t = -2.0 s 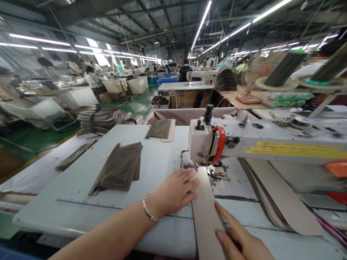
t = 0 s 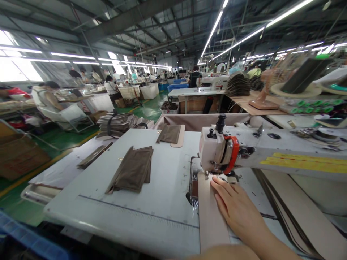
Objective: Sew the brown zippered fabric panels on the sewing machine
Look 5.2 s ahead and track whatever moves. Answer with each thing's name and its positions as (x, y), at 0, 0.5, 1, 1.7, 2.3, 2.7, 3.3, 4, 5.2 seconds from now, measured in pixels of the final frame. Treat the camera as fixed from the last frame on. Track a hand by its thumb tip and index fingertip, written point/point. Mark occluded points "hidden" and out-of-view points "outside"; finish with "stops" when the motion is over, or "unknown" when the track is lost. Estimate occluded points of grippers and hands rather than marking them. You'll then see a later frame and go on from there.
beige rounded strip: (213, 220) (211, 215) (212, 217) (213, 226) (213, 231) (220, 232) (221, 230) (223, 234) (220, 230)
brown zippered fabric panel: (131, 170) (131, 170) (131, 170) (155, 181) (168, 220) (189, 226) (191, 224) (193, 213) (190, 225)
right hand: (217, 197)/(211, 183) (217, 196)/(210, 183) (217, 197)/(210, 184) (217, 198)/(210, 185) (218, 199)/(210, 188) (217, 199)/(208, 183) (218, 199)/(209, 183) (218, 210)/(210, 195) (221, 216)/(211, 198)

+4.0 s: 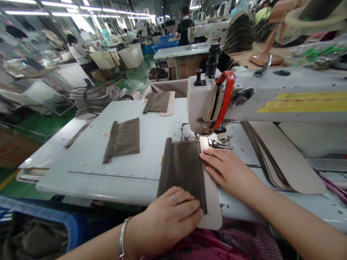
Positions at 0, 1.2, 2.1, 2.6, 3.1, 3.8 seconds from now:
beige rounded strip: (210, 184) (209, 182) (206, 170) (204, 152) (203, 142) (201, 140)
brown zippered fabric panel: (183, 172) (181, 181) (182, 164) (181, 146) (179, 132) (180, 123)
left hand: (194, 227)/(207, 217) (195, 156)/(200, 147) (198, 205)/(203, 201) (195, 180)/(202, 177) (195, 161)/(200, 159) (193, 148)/(198, 145)
right hand: (207, 167)/(200, 156) (210, 171)/(201, 158) (222, 202)/(206, 192) (217, 186)/(204, 176) (208, 171)/(201, 159) (204, 160)/(200, 145)

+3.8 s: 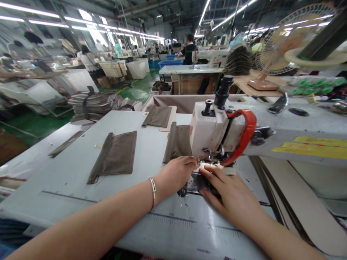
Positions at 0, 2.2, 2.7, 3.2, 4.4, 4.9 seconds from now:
beige rounded strip: (305, 209) (207, 224) (203, 218) (202, 208) (206, 221) (206, 221)
brown zippered fabric panel: (115, 155) (115, 155) (115, 155) (117, 158) (163, 240) (162, 241)
left hand: (193, 172)/(198, 170) (197, 193)/(204, 180) (197, 191)/(205, 178) (135, 138)/(133, 135) (167, 163)/(168, 166) (167, 165)/(168, 168)
right hand: (204, 190)/(201, 170) (220, 241)/(211, 214) (217, 235)/(210, 210) (217, 210)/(204, 205) (214, 217)/(213, 224) (221, 224)/(221, 230)

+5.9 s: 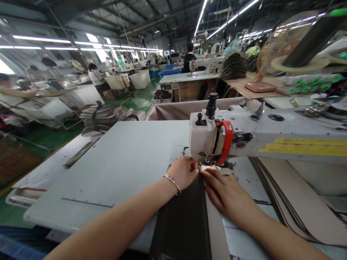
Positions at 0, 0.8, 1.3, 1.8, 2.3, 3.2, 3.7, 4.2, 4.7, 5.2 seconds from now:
beige rounded strip: (216, 222) (216, 224) (218, 226) (217, 231) (217, 229) (213, 217) (213, 213) (212, 213) (210, 198) (207, 178)
brown zippered fabric panel: (183, 220) (185, 219) (187, 217) (186, 210) (187, 219) (183, 218) (186, 207) (184, 202) (184, 187) (182, 169)
left hand: (195, 170)/(196, 173) (196, 167)/(197, 170) (196, 168)/(197, 166) outside (199, 199)/(204, 189) (199, 185)/(202, 176) (197, 179)/(200, 171) (203, 252)/(208, 246) (199, 233)/(204, 230) (197, 204)/(203, 202)
right hand: (208, 188)/(202, 172) (209, 188)/(202, 173) (210, 189)/(202, 175) (216, 220)/(207, 203) (216, 221)/(206, 203) (216, 220)/(205, 200) outside/(220, 246) (225, 256)/(211, 239) (222, 244)/(208, 227) (215, 221)/(205, 201)

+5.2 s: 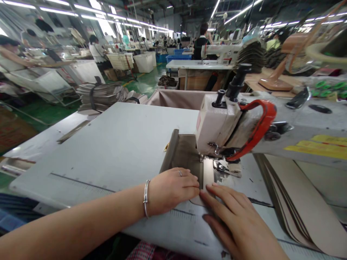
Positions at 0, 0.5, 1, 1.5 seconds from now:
beige rounded strip: (208, 172) (207, 164) (204, 162) (204, 162)
brown zippered fabric panel: (183, 159) (183, 145) (183, 138) (183, 137)
left hand: (195, 197)/(201, 195) (197, 178)/(201, 177) (196, 168)/(201, 164) (195, 165)/(201, 164)
right hand: (211, 216)/(203, 195) (209, 196)/(203, 177) (205, 189)/(204, 167) (205, 188)/(204, 167)

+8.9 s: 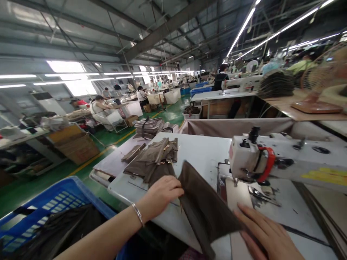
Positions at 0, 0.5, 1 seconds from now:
beige rounded strip: hidden (246, 234) (254, 244)
brown zippered fabric panel: (205, 206) (208, 225) (216, 229)
left hand: (173, 190)/(182, 190) (207, 183)/(206, 182) (233, 188)/(234, 190)

